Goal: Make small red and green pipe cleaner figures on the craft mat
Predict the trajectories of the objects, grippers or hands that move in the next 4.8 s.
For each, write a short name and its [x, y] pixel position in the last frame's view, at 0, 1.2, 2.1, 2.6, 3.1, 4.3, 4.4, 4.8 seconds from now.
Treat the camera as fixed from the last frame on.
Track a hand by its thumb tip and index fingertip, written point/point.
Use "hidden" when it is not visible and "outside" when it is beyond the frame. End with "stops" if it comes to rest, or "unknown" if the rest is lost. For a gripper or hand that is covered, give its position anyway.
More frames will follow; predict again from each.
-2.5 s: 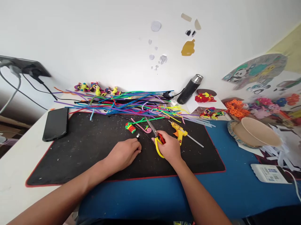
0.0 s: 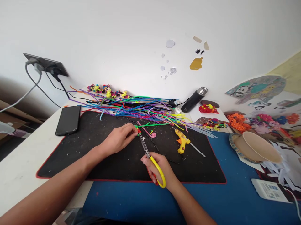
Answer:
right hand: [143, 158]/[143, 163] [142, 158]/[142, 162] [144, 160]/[141, 163] [152, 160]/[141, 160] [154, 161]/[138, 159] [140, 158]/[142, 165] stops

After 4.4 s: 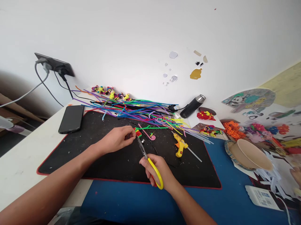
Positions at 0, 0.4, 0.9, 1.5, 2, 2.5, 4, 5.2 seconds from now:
red and yellow handled scissors: [147, 159] [146, 159] [148, 159] [163, 160] [163, 160] [164, 160] [152, 149] [152, 149]
left hand: [133, 138]/[132, 139] [133, 138]/[132, 140] [136, 136]/[135, 137] [167, 127]/[167, 127] [173, 125]/[170, 124] [158, 115]/[153, 114] [144, 125]/[139, 137] [147, 120]/[144, 132]
right hand: [140, 159]/[141, 166] [139, 160]/[141, 167] [141, 159]/[143, 166] [161, 158]/[153, 161] [161, 159]/[153, 162] [162, 158]/[153, 160] [147, 146]/[144, 150] [145, 148]/[143, 151]

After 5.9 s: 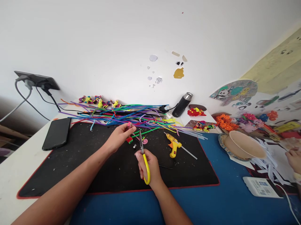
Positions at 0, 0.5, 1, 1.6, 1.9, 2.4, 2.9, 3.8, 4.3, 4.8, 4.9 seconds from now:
left hand: [137, 127]/[133, 131] [139, 130]/[136, 131] [139, 130]/[136, 131] [137, 127]/[132, 130] [137, 127]/[132, 130] [139, 131]/[134, 134] [137, 131]/[132, 132] [131, 129]/[125, 131] [131, 131]/[126, 132] [132, 134]/[127, 136] [132, 134]/[127, 136]
right hand: [136, 152]/[136, 157] [136, 153]/[136, 157] [136, 153]/[135, 158] [137, 154]/[133, 156] [136, 155]/[133, 157] [136, 157]/[132, 157] [135, 157]/[131, 158] [145, 153]/[132, 157] [139, 155]/[132, 160] [135, 157]/[134, 163] [135, 157]/[135, 163]

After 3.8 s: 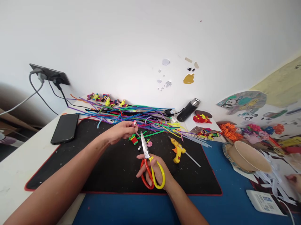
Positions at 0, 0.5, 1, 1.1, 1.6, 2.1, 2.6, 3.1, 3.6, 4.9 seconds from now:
small pink and white craft piece: [135, 123] [136, 124] [137, 128] [137, 128] [137, 129] [137, 129] [139, 128] hidden hidden hidden
left hand: [139, 131]/[133, 132] [139, 133]/[134, 133] [140, 136]/[134, 137] [140, 136]/[135, 137] [141, 139]/[136, 137] [142, 137]/[136, 138] [143, 128]/[139, 136] [149, 136]/[140, 144] [146, 131]/[138, 141] [145, 131]/[139, 141]
right hand: [153, 157]/[137, 158] [147, 158]/[137, 162] [142, 159]/[139, 165] [142, 160]/[140, 165] [141, 162]/[142, 168] [140, 162]/[142, 168] [146, 158]/[144, 164] [147, 154]/[144, 160] [147, 155]/[145, 161] [145, 157]/[144, 162]

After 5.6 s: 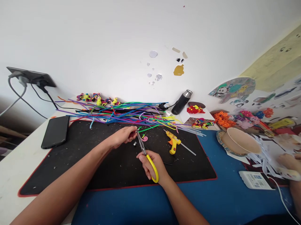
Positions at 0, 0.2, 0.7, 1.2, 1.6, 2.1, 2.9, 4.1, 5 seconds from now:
red and yellow handled scissors: [146, 155] [147, 155] [147, 155] [147, 155] [147, 154] [148, 155] [146, 155] [146, 156] [157, 143]
small pink and white craft piece: [136, 131] [136, 131] [136, 130] [137, 131] [137, 132] [135, 126] [134, 125] [132, 122] [135, 124]
left hand: [138, 127]/[133, 137] [139, 127]/[133, 138] [138, 127]/[132, 137] [138, 128]/[133, 138] [139, 128]/[133, 138] [141, 129]/[133, 133] [141, 129]/[135, 132] [139, 127]/[133, 131] [144, 128]/[136, 132]
right hand: [140, 155]/[138, 159] [140, 155]/[138, 159] [141, 154]/[138, 159] [141, 154]/[138, 159] [141, 154]/[138, 158] [142, 154]/[138, 158] [140, 154]/[138, 158] [143, 154]/[136, 157] [155, 147]/[158, 143]

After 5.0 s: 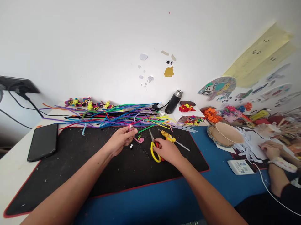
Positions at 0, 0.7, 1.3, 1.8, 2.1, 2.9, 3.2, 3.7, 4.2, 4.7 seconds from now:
small pink and white craft piece: [131, 127] [137, 133] [138, 134] [137, 135] [138, 135] [137, 135] [137, 135] [138, 137] [132, 129] [130, 128]
left hand: [140, 130]/[132, 134] [146, 137]/[139, 141] [146, 138]/[140, 141] [144, 141]/[141, 143] [143, 142]/[139, 144] [144, 141]/[139, 144] [143, 142]/[140, 145] [144, 143]/[139, 146] [140, 134]/[136, 138] [138, 133]/[134, 136]
right hand: [152, 147]/[155, 143] [146, 140]/[145, 144] [145, 141]/[146, 145] [143, 142]/[145, 145] [143, 142]/[144, 145] [146, 141]/[147, 144] [145, 141]/[146, 144] [143, 143]/[144, 145] [139, 155]/[139, 158] [138, 151]/[135, 154]

